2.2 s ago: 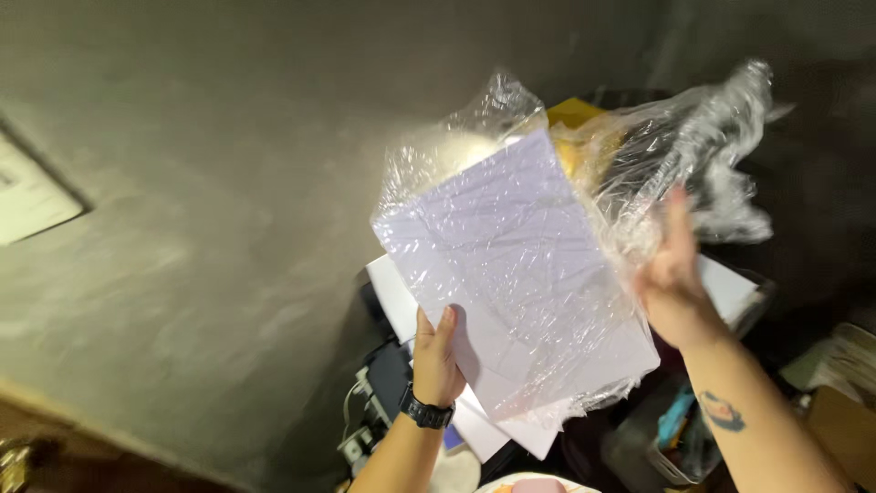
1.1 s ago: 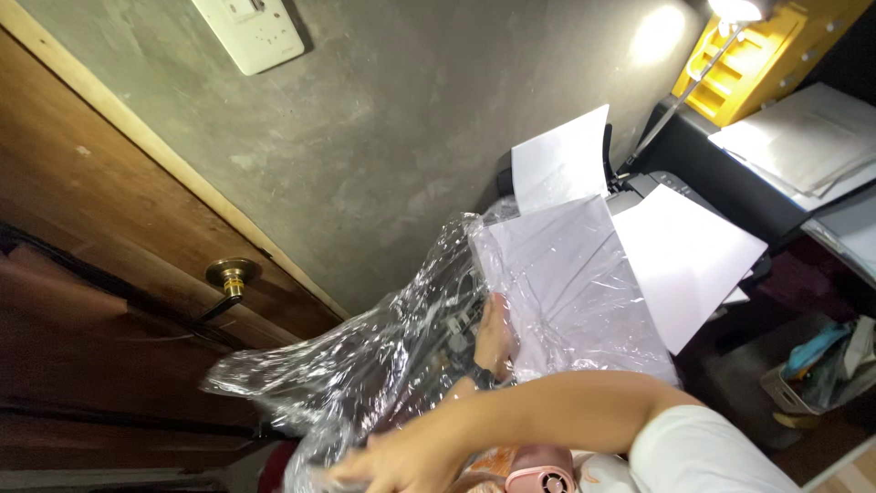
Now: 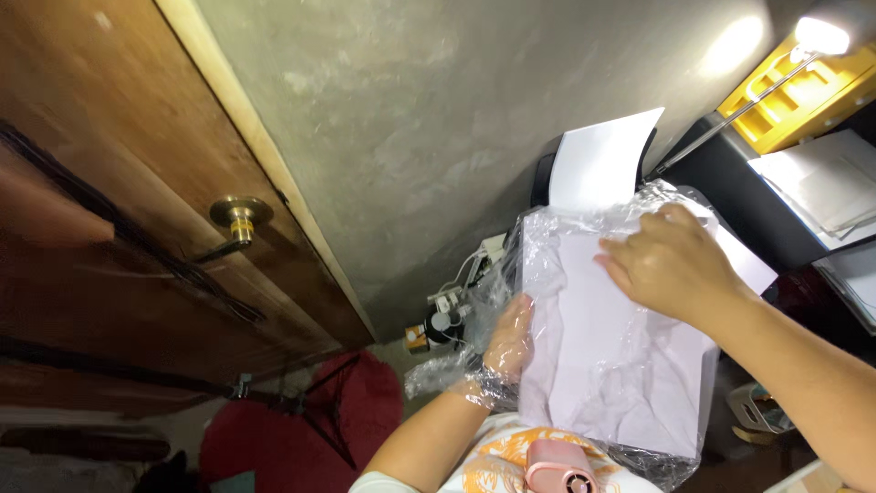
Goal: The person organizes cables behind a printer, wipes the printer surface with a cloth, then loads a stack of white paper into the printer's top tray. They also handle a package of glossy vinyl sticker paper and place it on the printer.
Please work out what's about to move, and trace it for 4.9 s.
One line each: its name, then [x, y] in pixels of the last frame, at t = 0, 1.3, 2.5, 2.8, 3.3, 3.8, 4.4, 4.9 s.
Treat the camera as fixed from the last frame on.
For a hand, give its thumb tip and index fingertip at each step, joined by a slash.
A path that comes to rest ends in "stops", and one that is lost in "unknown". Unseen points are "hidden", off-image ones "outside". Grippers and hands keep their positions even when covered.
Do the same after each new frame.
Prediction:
clear plastic wrap: [554, 322] [558, 296] [481, 279] [483, 281] [499, 295] [514, 296] [553, 308] [616, 293]
stack of white paper: [616, 336] [603, 293] [484, 284] [489, 284] [503, 296] [516, 296] [563, 308] [643, 300]
white paper sheet: [742, 260] [742, 260] [710, 267] [704, 261] [708, 269] [700, 292] [723, 272] outside
white paper sheet: [629, 298] [629, 298] [629, 298] [629, 298] [629, 298] [629, 298] [714, 273] outside
left hand: [521, 324]/[528, 300] [508, 279]/[514, 266] [429, 288]/[435, 285] [416, 295]/[426, 288] [426, 294]/[431, 285] [437, 287]/[441, 282] [479, 282]/[485, 277] [576, 249]/[564, 259]
right hand: [602, 271]/[601, 245] [555, 368]/[520, 322] [726, 324]/[708, 320] [730, 303]/[719, 302] [735, 324]/[723, 320] [697, 339]/[681, 339] [716, 298]/[702, 292] outside

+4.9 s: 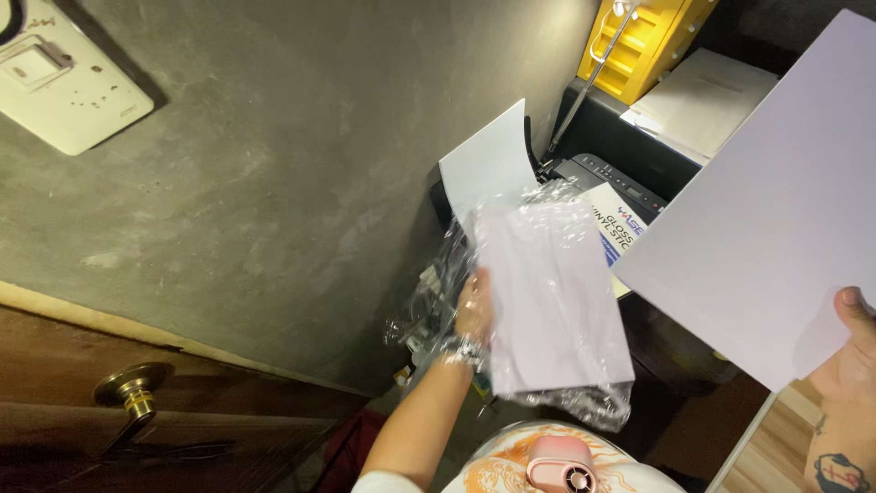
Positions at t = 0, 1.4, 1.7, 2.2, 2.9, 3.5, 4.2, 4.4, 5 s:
clear plastic wrap: [527, 301] [583, 296] [613, 364] [643, 333] [639, 302] [565, 292] stops
stack of white paper: [553, 299] [579, 287] [579, 287] [579, 287] [579, 287] [580, 276] [564, 276] stops
white paper sheet: [773, 219] [473, 301] [509, 329] [552, 319] [516, 300] [583, 266] hidden hidden hidden
white paper sheet: [773, 223] [475, 313] [512, 343] [559, 332] [520, 309] hidden hidden hidden hidden
left hand: [481, 270]/[482, 278] [434, 354]/[419, 317] [450, 352]/[430, 307] [489, 333]/[474, 292] [457, 329]/[436, 290] [525, 298]/[502, 264] [513, 341]/[498, 301] [512, 352]/[504, 319] [508, 273]/[494, 266]
right hand: [826, 291]/[828, 255] [567, 363]/[583, 317] [668, 381]/[654, 362] [686, 344]/[718, 284] [675, 192]/[675, 198] [641, 303]/[651, 273] [617, 358]/[626, 325] [613, 362]/[622, 333] [611, 367]/[626, 339]

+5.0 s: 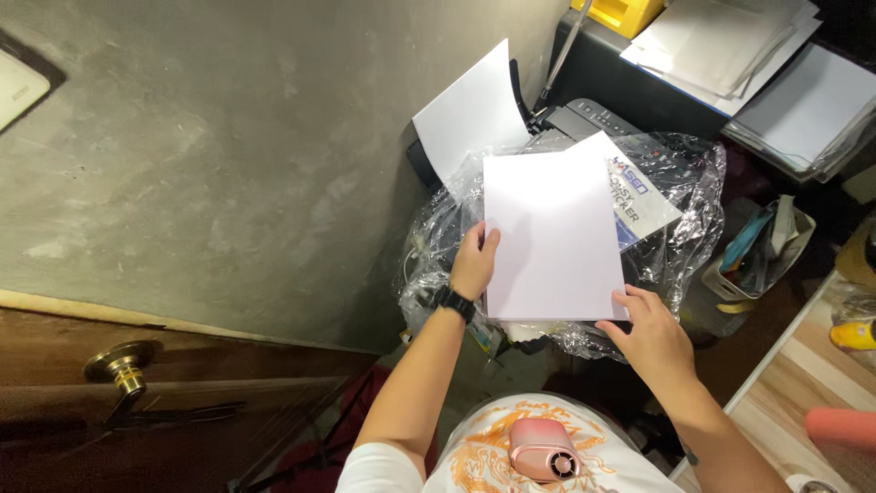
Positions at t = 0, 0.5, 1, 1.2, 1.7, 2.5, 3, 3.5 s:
clear plastic wrap: [561, 246] [561, 246] [561, 246] [561, 246] [561, 246] [588, 243] [586, 247] [577, 240]
left hand: [495, 232]/[484, 225] [498, 222]/[485, 203] [498, 215]/[484, 209] [497, 202]/[489, 213] [498, 195]/[490, 195] [495, 127]/[494, 124] [495, 129]/[495, 119] [596, 222]/[596, 187]
right hand: [601, 324]/[618, 294] [602, 323]/[622, 297] [625, 260]/[636, 233] [618, 216]/[611, 203] [611, 200]/[607, 197] [629, 126]/[627, 127] [608, 155]/[628, 135] [698, 187]/[748, 150]

